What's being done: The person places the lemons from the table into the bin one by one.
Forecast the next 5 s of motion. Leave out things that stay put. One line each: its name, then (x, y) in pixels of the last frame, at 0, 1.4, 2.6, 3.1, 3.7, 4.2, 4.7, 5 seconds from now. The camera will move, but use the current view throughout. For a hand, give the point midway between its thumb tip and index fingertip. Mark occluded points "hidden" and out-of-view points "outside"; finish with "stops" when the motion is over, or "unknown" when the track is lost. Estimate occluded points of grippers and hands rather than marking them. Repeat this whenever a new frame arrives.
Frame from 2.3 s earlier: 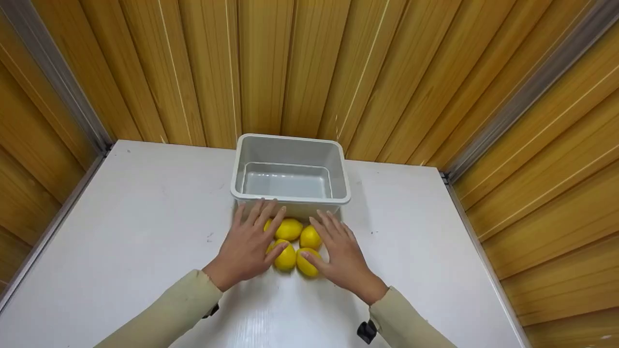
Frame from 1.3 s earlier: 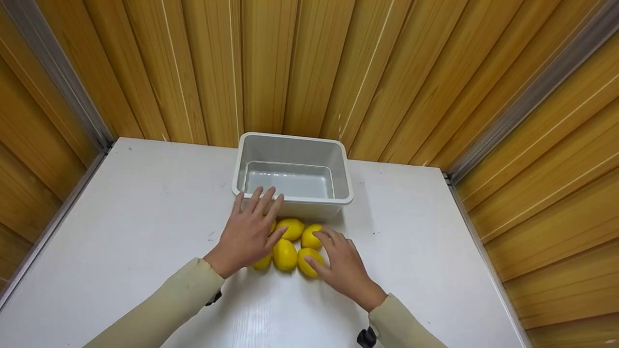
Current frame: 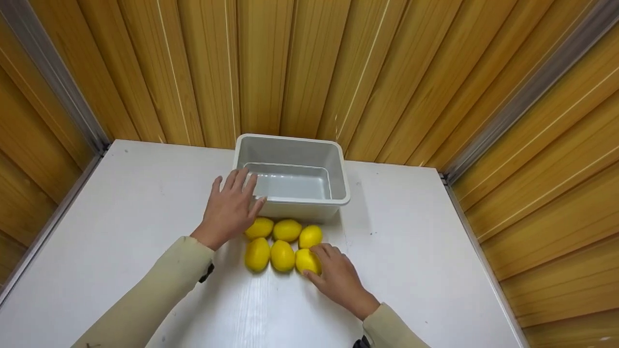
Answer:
left hand: (266, 190) (250, 173) (246, 169) stops

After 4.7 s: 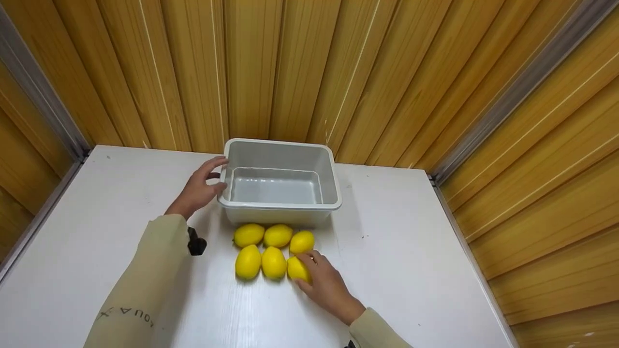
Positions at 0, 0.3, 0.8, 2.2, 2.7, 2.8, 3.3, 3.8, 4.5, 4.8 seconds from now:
left hand: (232, 175) (233, 175) (233, 175) (244, 169) (238, 170) stops

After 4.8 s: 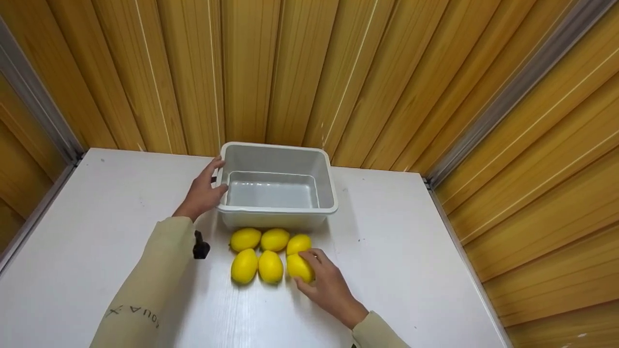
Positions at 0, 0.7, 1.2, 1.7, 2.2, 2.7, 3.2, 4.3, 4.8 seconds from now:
yellow lemon: (300, 268) (305, 257) (306, 247) (308, 240) (308, 233) (309, 226) (309, 219) (307, 209) (305, 205)
right hand: (300, 270) (306, 258) (308, 248) (309, 241) (309, 234) (311, 226) (311, 220) (308, 211) (307, 206)

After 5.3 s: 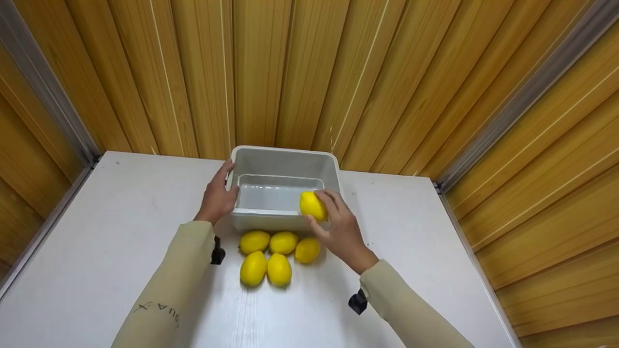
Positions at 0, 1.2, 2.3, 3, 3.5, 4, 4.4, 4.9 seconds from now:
yellow lemon: (313, 206) (313, 192) (309, 190) (306, 189) (301, 189) (297, 189) (296, 190) (297, 199)
right hand: (315, 208) (315, 192) (310, 192) (307, 190) (302, 189) (299, 189) stops

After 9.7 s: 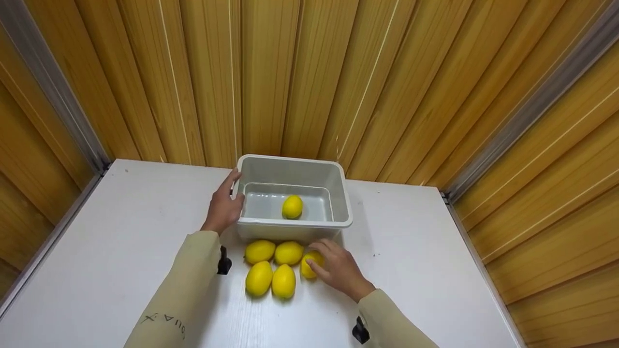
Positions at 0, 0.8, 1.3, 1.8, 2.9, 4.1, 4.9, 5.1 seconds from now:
yellow lemon: (311, 265) (311, 265) (311, 265) (310, 265) (309, 263) (311, 258) (314, 254) (315, 253)

